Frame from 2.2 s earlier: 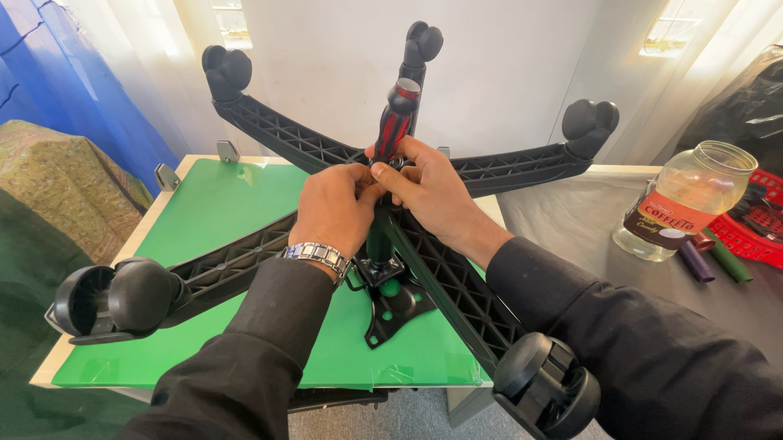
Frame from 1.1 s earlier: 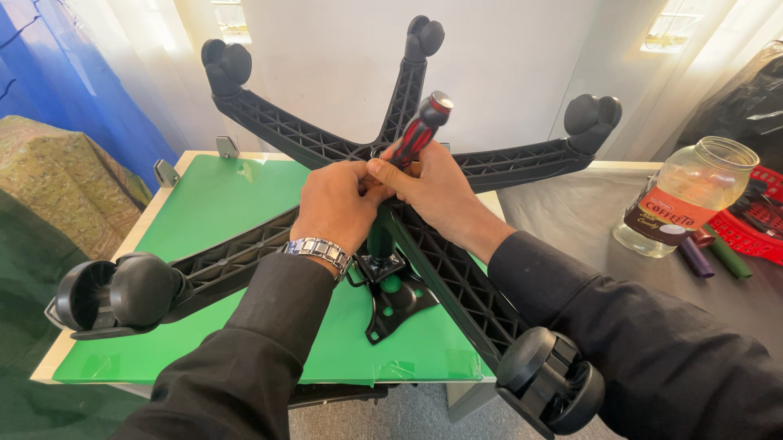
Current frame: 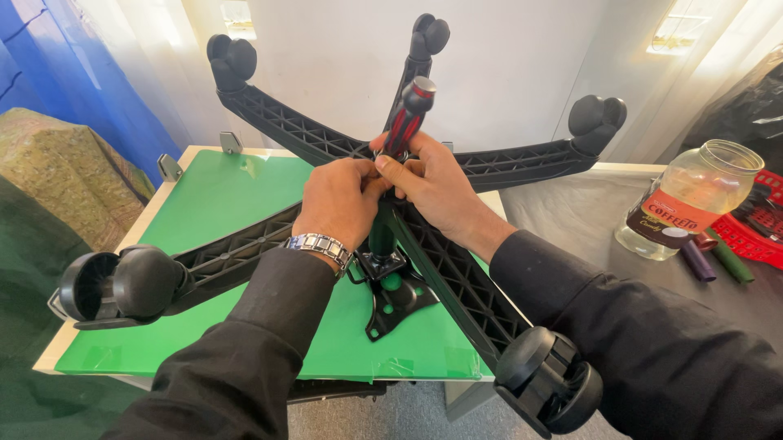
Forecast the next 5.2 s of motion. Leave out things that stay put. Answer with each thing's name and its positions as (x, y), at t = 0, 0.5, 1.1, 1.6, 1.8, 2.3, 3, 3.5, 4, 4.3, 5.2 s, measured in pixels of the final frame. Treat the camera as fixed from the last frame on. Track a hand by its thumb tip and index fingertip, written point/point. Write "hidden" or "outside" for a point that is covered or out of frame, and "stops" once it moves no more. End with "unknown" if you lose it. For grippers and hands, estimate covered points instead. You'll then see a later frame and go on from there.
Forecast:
right hand: (377, 161)/(373, 151) (375, 164)/(385, 154) (375, 158)/(388, 153) (377, 160)/(374, 155) (375, 161)/(388, 157) (376, 159)/(380, 152) (375, 161)/(382, 156) (378, 159)/(375, 148) (376, 165)/(382, 162) (375, 163)/(380, 154) (377, 161)/(378, 152)

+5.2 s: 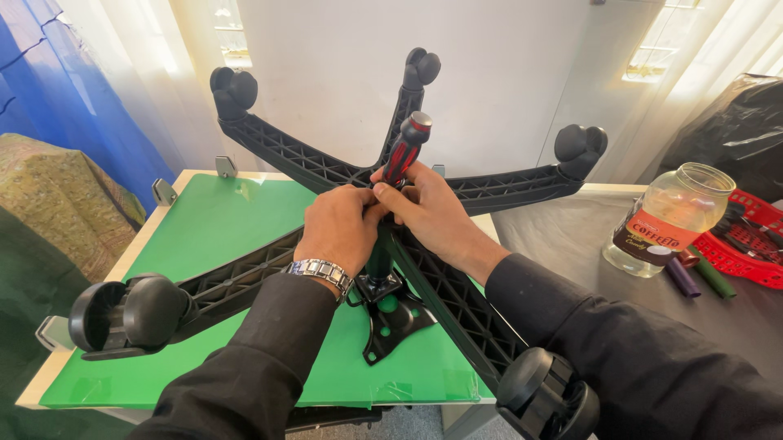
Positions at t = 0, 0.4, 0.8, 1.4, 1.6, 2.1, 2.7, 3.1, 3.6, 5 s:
red and black screwdriver: (401, 158) (402, 159) (411, 166) (408, 163) (415, 162) (426, 138) (377, 161) (369, 151) stops
black five-legged chair base with casters: (377, 204) (377, 205) (378, 204) (379, 204) (379, 203) (369, 210) (362, 215) (366, 210) stops
left hand: (385, 202)/(381, 204) (386, 204)/(380, 208) (388, 207)/(375, 208) (385, 206)/(377, 208) (388, 208)/(381, 206) (326, 231)/(322, 221) (340, 227)/(329, 214) (348, 205)/(336, 205) stops
right hand: (377, 187)/(377, 178) (376, 189)/(378, 184) (368, 192)/(381, 198) (374, 187)/(382, 189) (378, 179)/(378, 191) (396, 140)/(390, 157) (346, 177)/(344, 185) (348, 174)/(337, 166) (338, 180)/(341, 170) (336, 187)/(338, 178)

